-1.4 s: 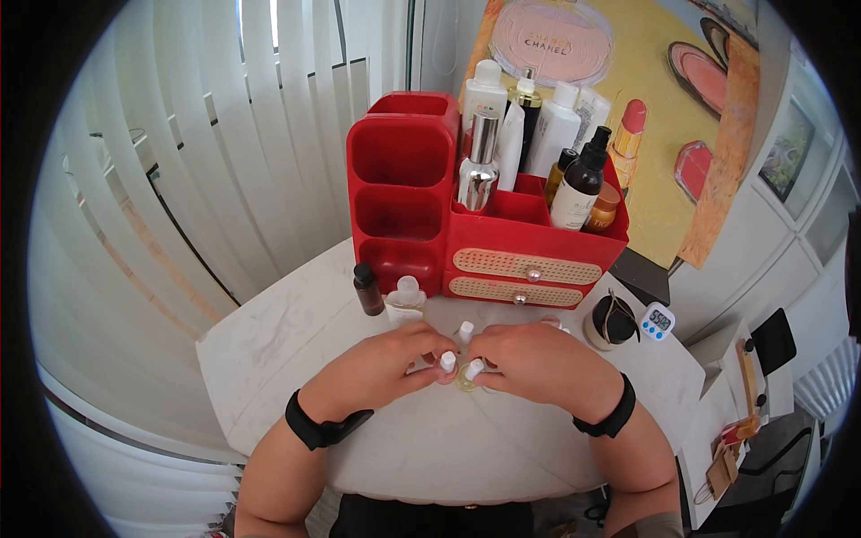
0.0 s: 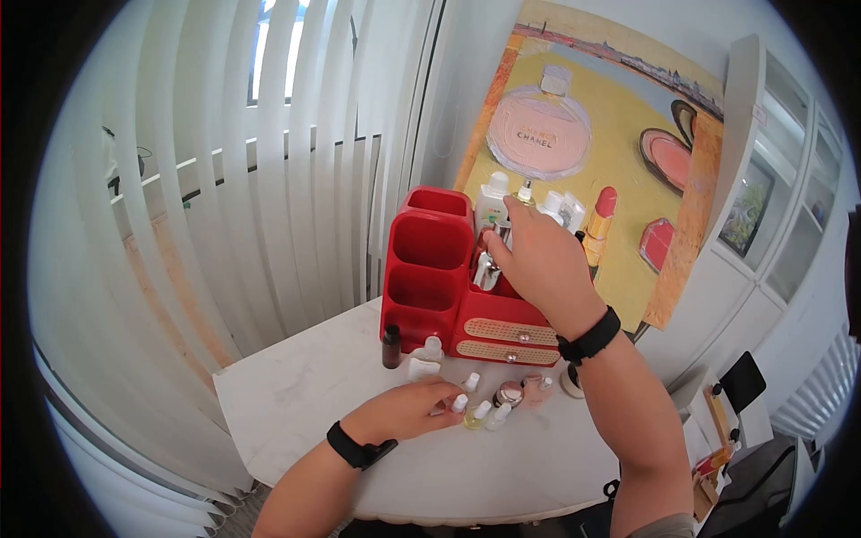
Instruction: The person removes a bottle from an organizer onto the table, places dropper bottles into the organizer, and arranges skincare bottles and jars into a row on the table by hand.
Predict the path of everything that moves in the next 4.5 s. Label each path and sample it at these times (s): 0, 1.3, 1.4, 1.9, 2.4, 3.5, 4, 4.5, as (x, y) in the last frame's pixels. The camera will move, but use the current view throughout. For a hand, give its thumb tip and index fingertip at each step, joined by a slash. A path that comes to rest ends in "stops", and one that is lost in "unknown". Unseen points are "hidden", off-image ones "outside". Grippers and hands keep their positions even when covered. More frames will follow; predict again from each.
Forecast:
silver-capped frosted bottle: (488, 265) (634, 362) (639, 381) (631, 399) (629, 400) stops
pink dropper bottle: (456, 409) (456, 411) (456, 411) (456, 410) (456, 410) (458, 412) (454, 414) (506, 340)
left hand: (457, 421)/(462, 401) (461, 423)/(459, 402) (460, 423)/(459, 402) (464, 423)/(460, 406) (463, 423)/(459, 407) (460, 423)/(459, 405) (443, 417)/(448, 407) (440, 411)/(456, 401)
right hand: (491, 233)/(510, 206) (644, 335)/(662, 338) (644, 356)/(661, 359) (638, 379)/(653, 382) (635, 378)/(651, 381) (495, 415)/(497, 398) (461, 415)/(460, 403) (533, 333)/(531, 316)

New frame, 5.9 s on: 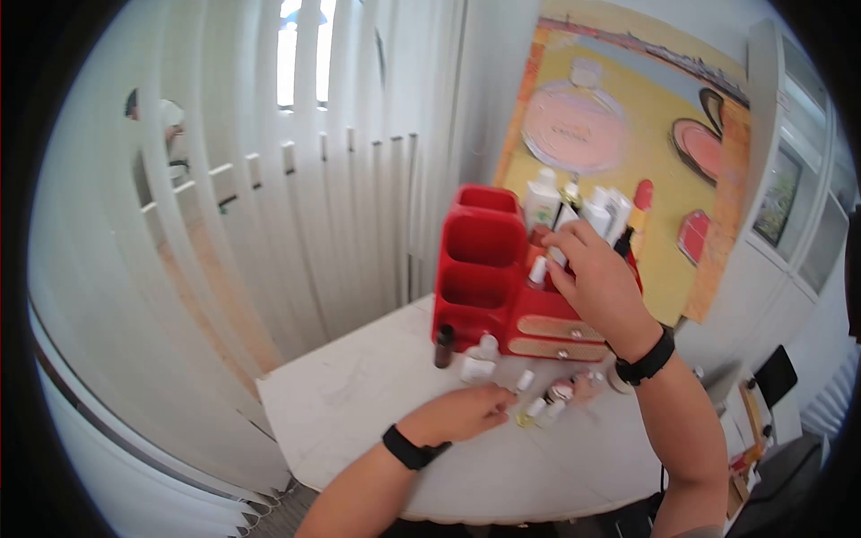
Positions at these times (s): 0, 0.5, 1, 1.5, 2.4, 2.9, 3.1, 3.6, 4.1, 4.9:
yellow dropper bottle: (530, 414) (529, 414) (536, 403) (575, 282) (556, 280) stops
white dropper bottle: (549, 414) (549, 414) (549, 414) (549, 414) (549, 414) (549, 414) (549, 414) (549, 417) (602, 319) (590, 273)
right hand: (553, 263)/(553, 248) (548, 413)/(551, 397) (549, 407)/(550, 389) (590, 278)/(595, 268) (562, 274)/(571, 269) (560, 282)/(563, 262) (581, 279)/(587, 254) (560, 420)/(554, 407) (621, 308)/(628, 305) (604, 264)/(604, 254)

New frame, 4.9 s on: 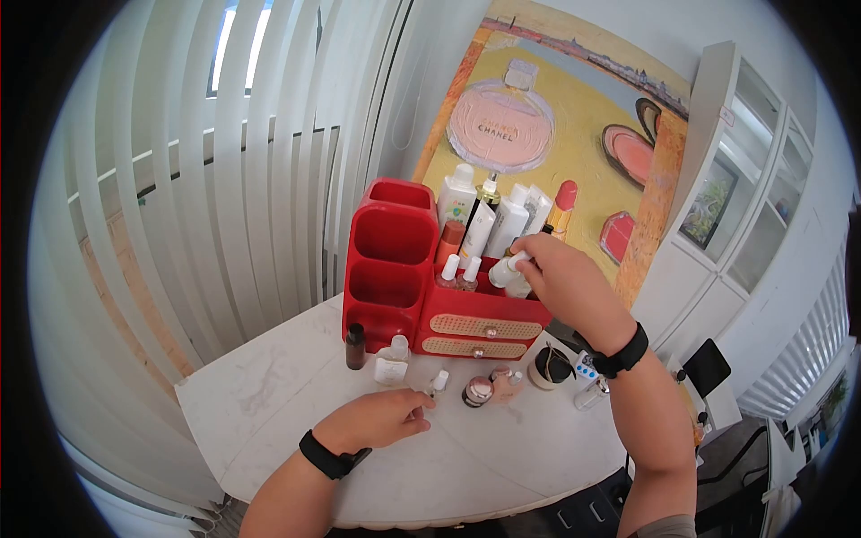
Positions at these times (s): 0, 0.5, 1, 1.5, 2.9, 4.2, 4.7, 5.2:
white dropper bottle: (506, 270) (495, 279) stops
left hand: (426, 426)/(428, 408) (428, 427)/(429, 409) (427, 428)/(428, 409) (427, 428)/(430, 407) (431, 432)/(431, 412) (431, 430)/(430, 412) (432, 432)/(431, 413) (389, 367)/(390, 362)
right hand: (521, 262)/(521, 252) (506, 270)/(505, 261) (499, 274)/(500, 271) (497, 276)/(498, 271) (481, 208)/(489, 201) (448, 235)/(452, 228) (477, 365)/(489, 364) (629, 344)/(615, 353)

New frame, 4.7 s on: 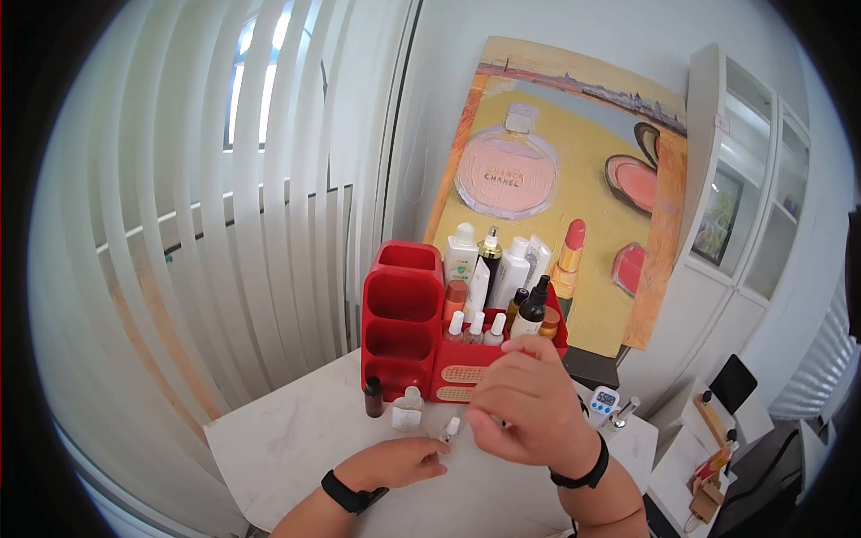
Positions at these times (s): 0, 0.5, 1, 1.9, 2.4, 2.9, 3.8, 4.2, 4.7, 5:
left hand: (445, 472)/(445, 454) (401, 414)/(402, 409) (364, 396)/(363, 376) (369, 390)/(362, 373) (375, 395)/(369, 377) (378, 406)/(374, 385) (380, 414)/(379, 391) stops
right hand: (469, 412)/(477, 410) (605, 387)/(598, 395) (634, 383)/(616, 391) (431, 410)/(418, 391) (432, 403)/(417, 386) (421, 405)/(415, 393) stops

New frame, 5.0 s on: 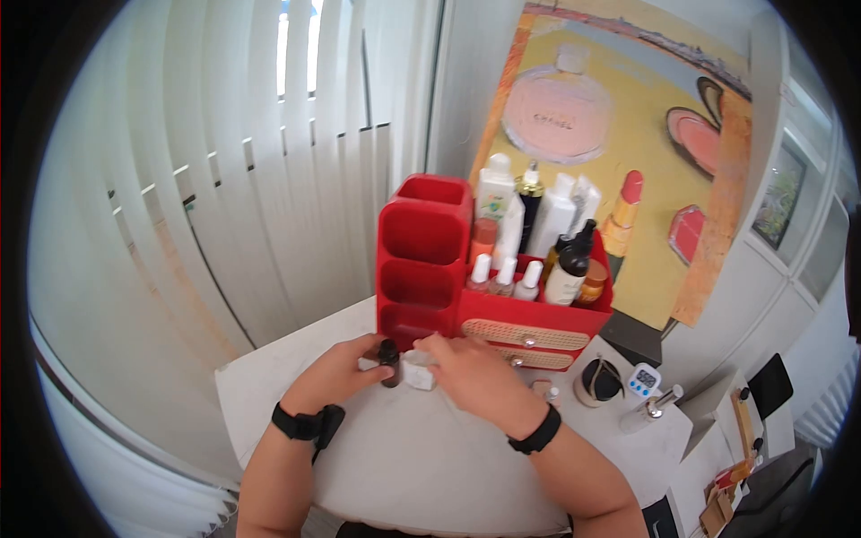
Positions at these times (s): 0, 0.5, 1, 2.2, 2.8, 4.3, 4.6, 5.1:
clear dropper bottle: hidden hidden hidden (445, 387) (431, 383) (437, 381) (433, 389) (429, 394)
right hand: (433, 370)/(425, 348) (431, 368)/(427, 344) (422, 379)/(427, 349) (443, 385)/(453, 375) (429, 382)/(437, 370) (437, 378)/(447, 369) (429, 386)/(440, 373) (427, 393)/(436, 382)

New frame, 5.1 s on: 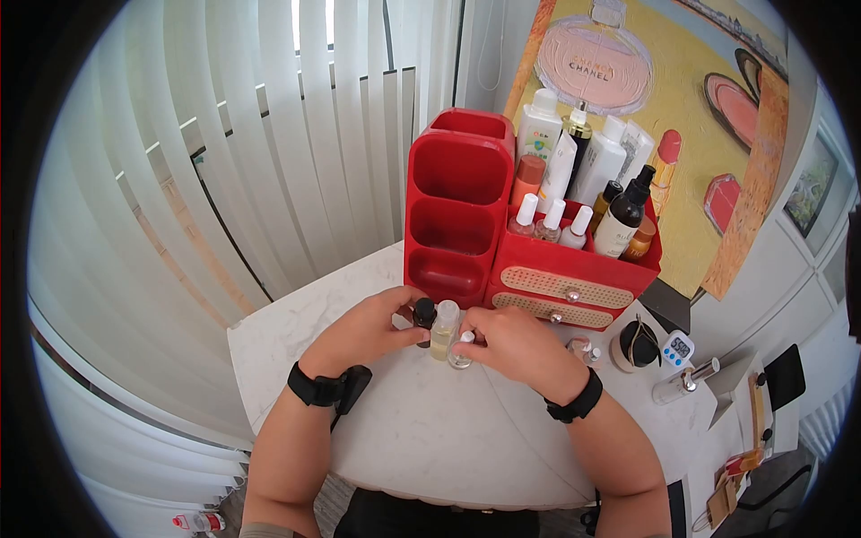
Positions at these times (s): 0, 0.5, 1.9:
right hand: (461, 350)/(470, 338) (461, 353)/(470, 337) (590, 371)/(591, 346)

